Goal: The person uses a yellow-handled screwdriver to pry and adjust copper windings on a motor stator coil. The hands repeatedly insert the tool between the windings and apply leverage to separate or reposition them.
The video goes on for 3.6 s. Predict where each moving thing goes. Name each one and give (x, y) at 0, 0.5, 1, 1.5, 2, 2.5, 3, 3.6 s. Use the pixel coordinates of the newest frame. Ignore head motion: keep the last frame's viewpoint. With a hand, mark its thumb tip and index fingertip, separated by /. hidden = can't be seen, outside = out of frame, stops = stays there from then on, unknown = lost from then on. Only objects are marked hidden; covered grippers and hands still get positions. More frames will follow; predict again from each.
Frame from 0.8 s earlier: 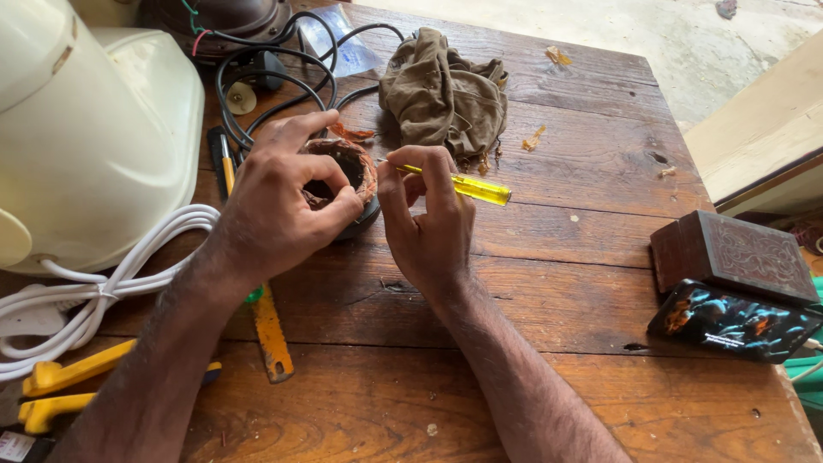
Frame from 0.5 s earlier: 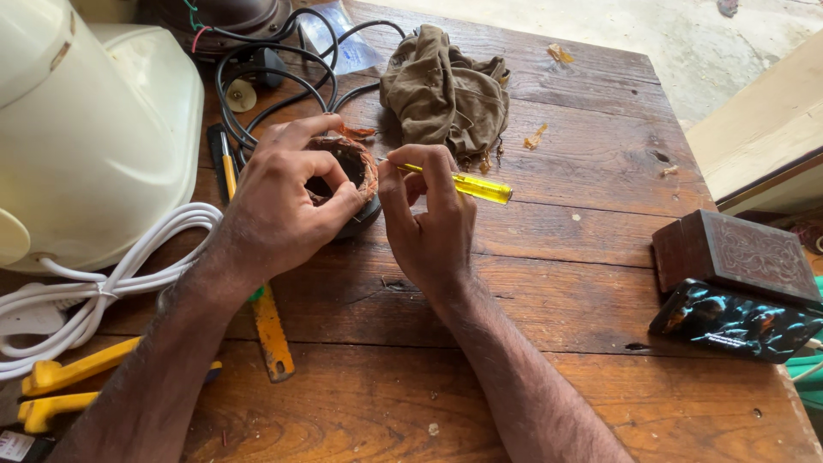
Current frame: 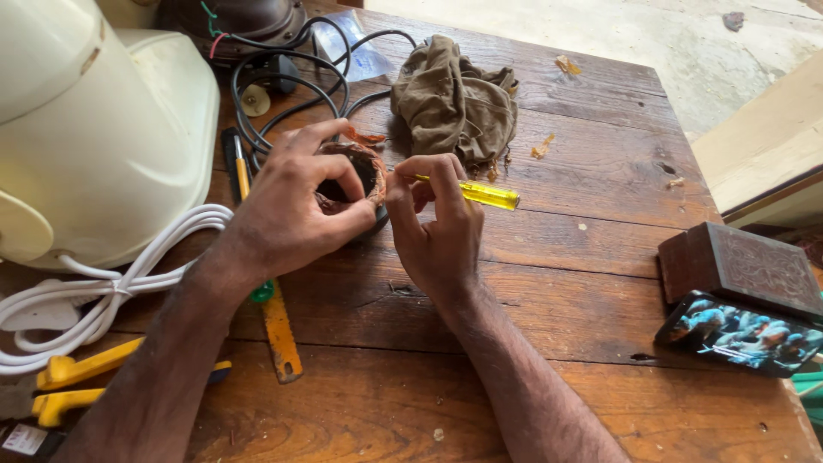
yellow-handled screwdriver: (468, 189) (463, 204) (457, 212) (476, 202) (449, 187) stops
left hand: (365, 217)/(348, 210) (378, 218)/(361, 156) (382, 226)/(362, 158) stops
right hand: (396, 179)/(403, 174) (380, 194)/(382, 200) (375, 193)/(378, 199) (387, 184)/(391, 194) (380, 191)/(387, 190) stops

